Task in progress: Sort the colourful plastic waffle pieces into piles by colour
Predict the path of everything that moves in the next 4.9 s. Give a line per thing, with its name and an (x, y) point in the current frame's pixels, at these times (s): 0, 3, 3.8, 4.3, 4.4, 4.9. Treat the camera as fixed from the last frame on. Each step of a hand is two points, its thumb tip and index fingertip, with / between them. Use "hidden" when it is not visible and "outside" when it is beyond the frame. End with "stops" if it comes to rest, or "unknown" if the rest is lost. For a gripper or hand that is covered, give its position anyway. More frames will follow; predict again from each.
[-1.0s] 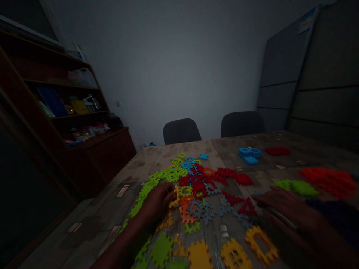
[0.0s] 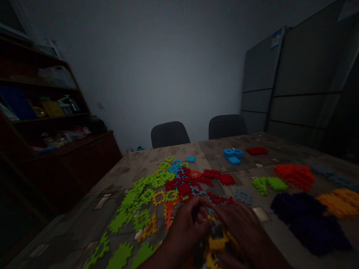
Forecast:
yellow square frame waffle piece: (216, 231) (240, 240) stops
yellow square frame waffle piece: (159, 198) (160, 195) (155, 197) (215, 221) (222, 225) (237, 233)
left hand: (212, 225)/(211, 210) (155, 204)/(158, 192) (152, 195)/(155, 196) (204, 225)/(208, 230) (215, 235)/(218, 238) (196, 240)/(208, 227)
right hand: (219, 247)/(212, 206) (239, 228)/(228, 206) (239, 220)/(228, 198) (233, 218)/(216, 195) (233, 217)/(215, 196) (238, 216)/(222, 196)

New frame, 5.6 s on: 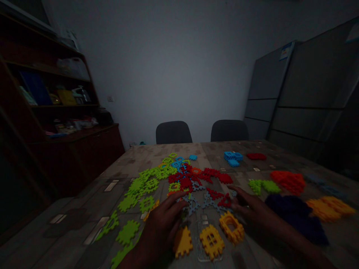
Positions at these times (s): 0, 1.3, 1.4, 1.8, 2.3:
left hand: (174, 212)/(189, 205) (180, 213)/(190, 212) stops
right hand: (231, 205)/(224, 188) (246, 247)/(215, 208) (247, 251)/(215, 208) (242, 247)/(215, 209) (246, 247)/(215, 210)

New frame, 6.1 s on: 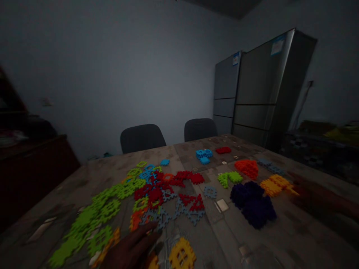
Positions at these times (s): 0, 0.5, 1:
right hand: (291, 193)/(282, 174) (215, 236)/(201, 206) outside/(170, 226)

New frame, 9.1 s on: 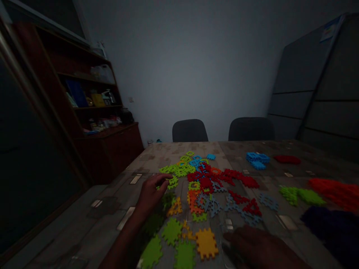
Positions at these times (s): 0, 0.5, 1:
left hand: (168, 180)/(173, 179) (182, 196)/(187, 195) (195, 207)/(196, 213)

